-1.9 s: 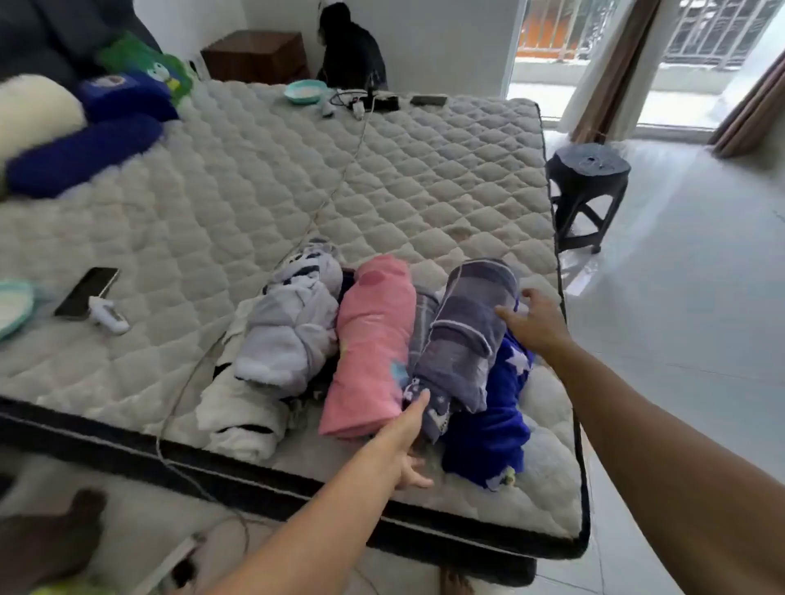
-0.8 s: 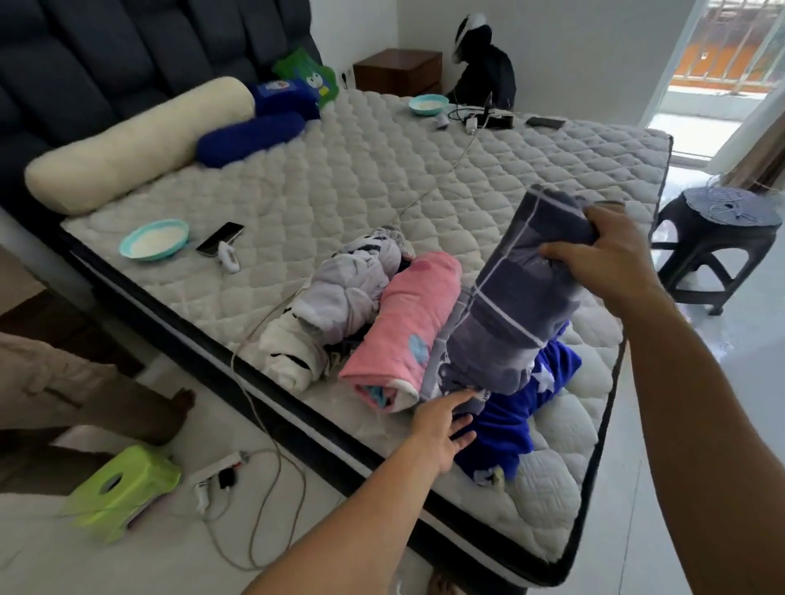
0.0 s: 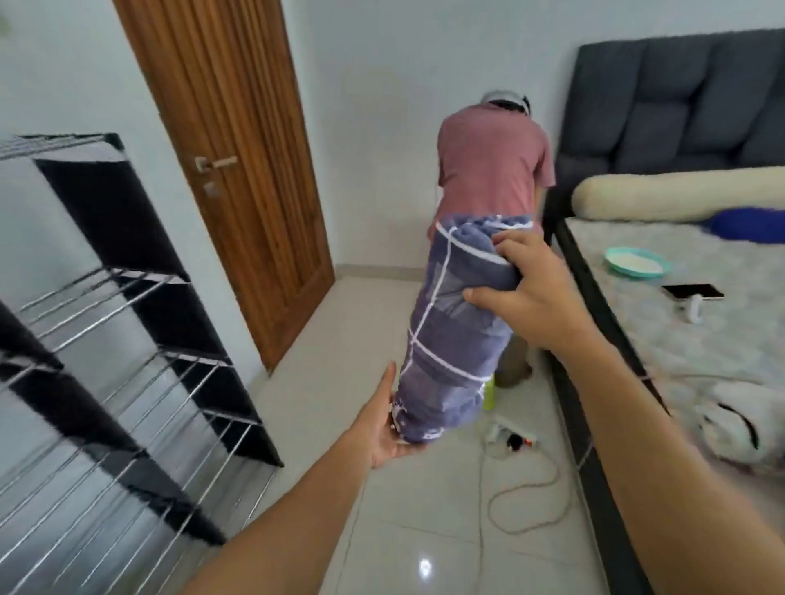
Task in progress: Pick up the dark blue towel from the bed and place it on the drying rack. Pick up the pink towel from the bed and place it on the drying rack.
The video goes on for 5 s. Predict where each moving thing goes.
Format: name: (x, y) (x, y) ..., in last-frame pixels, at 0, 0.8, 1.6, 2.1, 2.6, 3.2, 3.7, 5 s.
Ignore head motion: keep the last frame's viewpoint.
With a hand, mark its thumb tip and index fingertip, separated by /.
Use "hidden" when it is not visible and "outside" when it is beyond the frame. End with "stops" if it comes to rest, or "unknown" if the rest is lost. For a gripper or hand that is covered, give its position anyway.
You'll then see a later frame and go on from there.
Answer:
dark blue checked rolled towel: (456, 329) (170, 263) (120, 255) (117, 255) (89, 248) (89, 235) stops
left hand: (395, 365)/(427, 392) (165, 315)/(203, 325) (148, 275)/(153, 283) (102, 261)/(104, 258) (92, 259)/(90, 252) (286, 304)/(288, 305) (523, 380)/(521, 384) outside
right hand: (466, 299)/(482, 273) (129, 228)/(116, 207) (109, 250)/(120, 235) (109, 248)/(117, 238) (93, 240)/(107, 227) (313, 307)/(319, 303) (604, 459)/(598, 470) outside

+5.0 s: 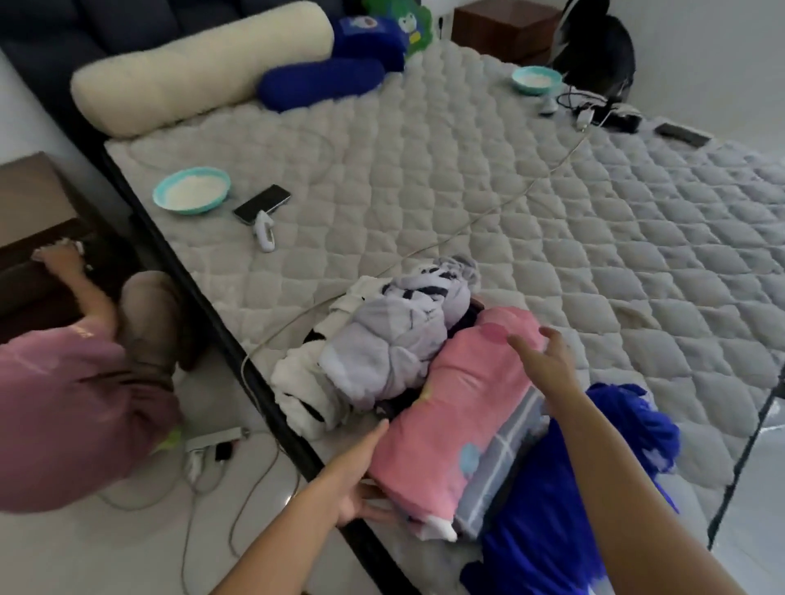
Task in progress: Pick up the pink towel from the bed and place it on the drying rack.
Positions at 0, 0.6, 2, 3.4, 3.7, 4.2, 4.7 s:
pink rolled towel: (456, 415) (474, 434) hidden hidden hidden hidden hidden
left hand: (393, 418)/(406, 454) (406, 458)/(401, 445) unknown
right hand: (507, 331)/(536, 326) (530, 362)/(550, 364) unknown

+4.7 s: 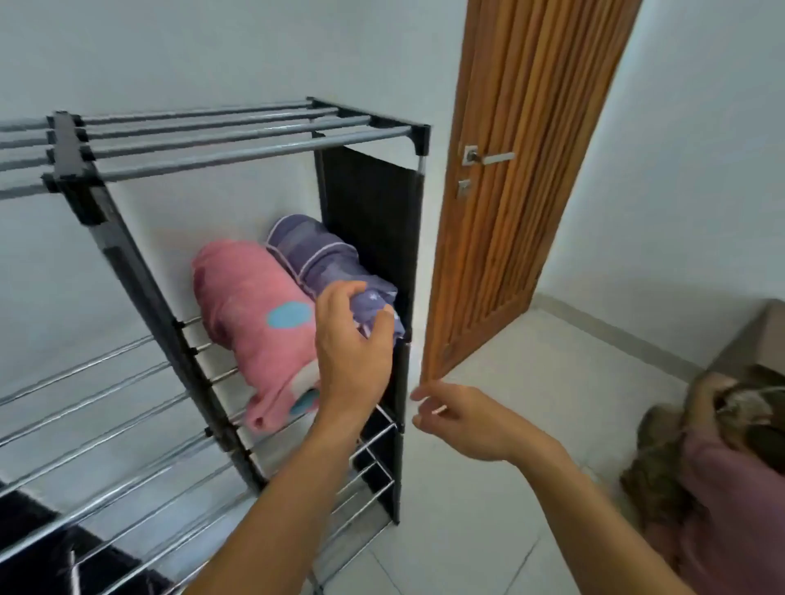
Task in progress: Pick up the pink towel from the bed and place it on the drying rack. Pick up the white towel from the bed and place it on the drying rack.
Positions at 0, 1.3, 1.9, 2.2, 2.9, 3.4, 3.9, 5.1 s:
white patterned rolled towel: hidden hidden hidden hidden hidden hidden outside (40, 424)

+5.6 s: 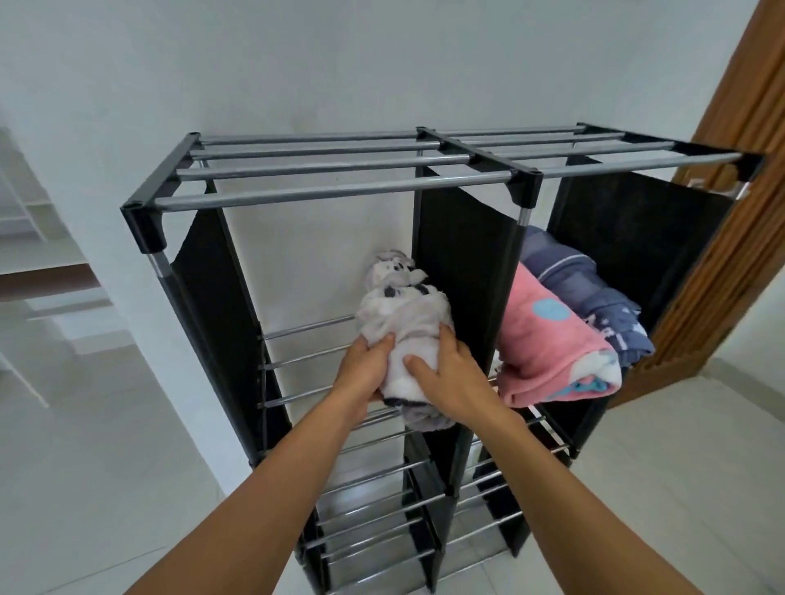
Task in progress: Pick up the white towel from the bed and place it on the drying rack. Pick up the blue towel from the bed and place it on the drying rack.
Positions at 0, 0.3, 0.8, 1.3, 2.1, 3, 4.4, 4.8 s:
left hand: (392, 331)/(396, 329) (380, 349)/(376, 340) outside unknown
right hand: (407, 356)/(441, 319) (421, 378)/(439, 344) outside unknown

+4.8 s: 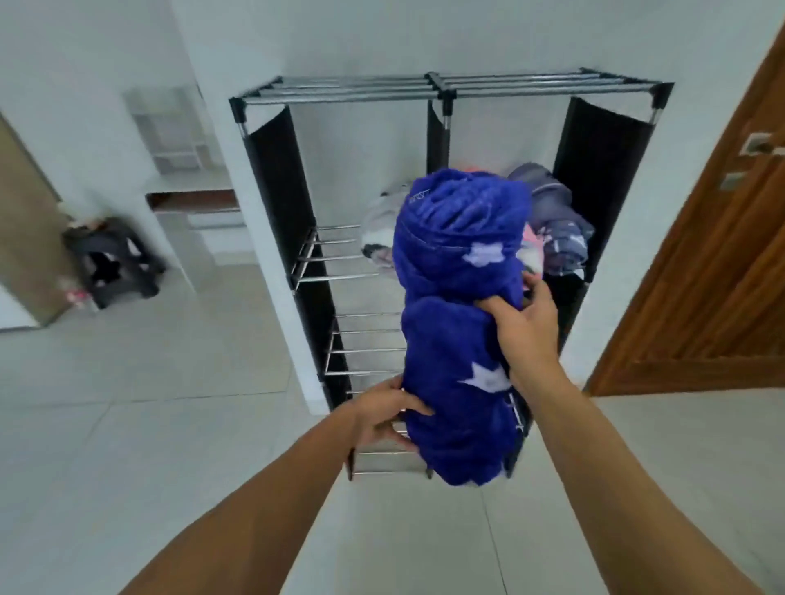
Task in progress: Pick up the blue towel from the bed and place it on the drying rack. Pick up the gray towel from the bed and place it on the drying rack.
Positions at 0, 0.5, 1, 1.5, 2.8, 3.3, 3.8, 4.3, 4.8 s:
bright blue star towel: (460, 321) (307, 245) (322, 253) (330, 259) (330, 245) stops
left hand: (434, 419)/(436, 382) (286, 282)/(281, 268) (323, 253)/(331, 226) (336, 272)/(312, 275) (379, 333)/(386, 324) outside unknown
right hand: (478, 298)/(505, 273) (320, 192)/(329, 195) (318, 202)/(322, 202) (315, 231)/(351, 211) (436, 329)/(443, 317) outside unknown

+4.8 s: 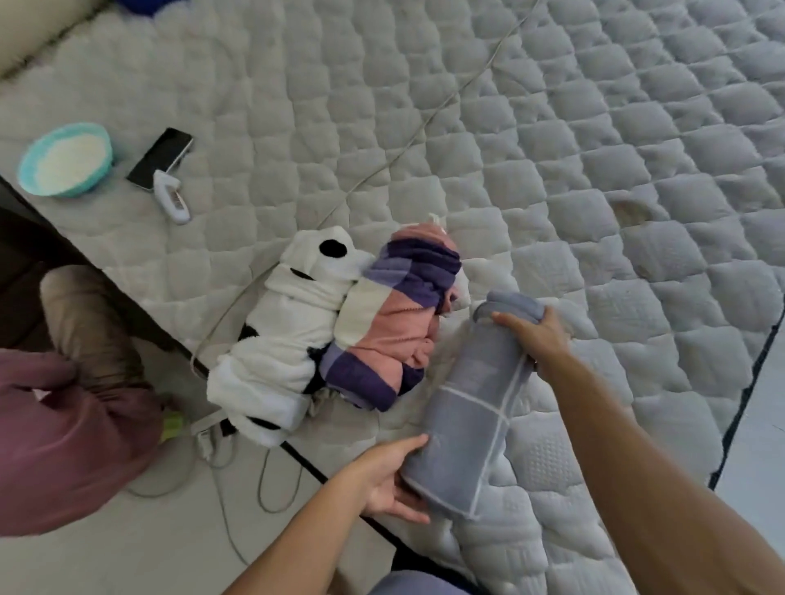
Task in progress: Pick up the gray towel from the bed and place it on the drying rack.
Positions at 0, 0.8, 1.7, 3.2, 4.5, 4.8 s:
gray rolled towel with white lines: (473, 405) (214, 533) outside outside outside outside
left hand: (431, 438)/(432, 460) (223, 585)/(245, 569) outside outside outside outside
right hand: (494, 312)/(524, 308) (103, 513)/(168, 411) unknown

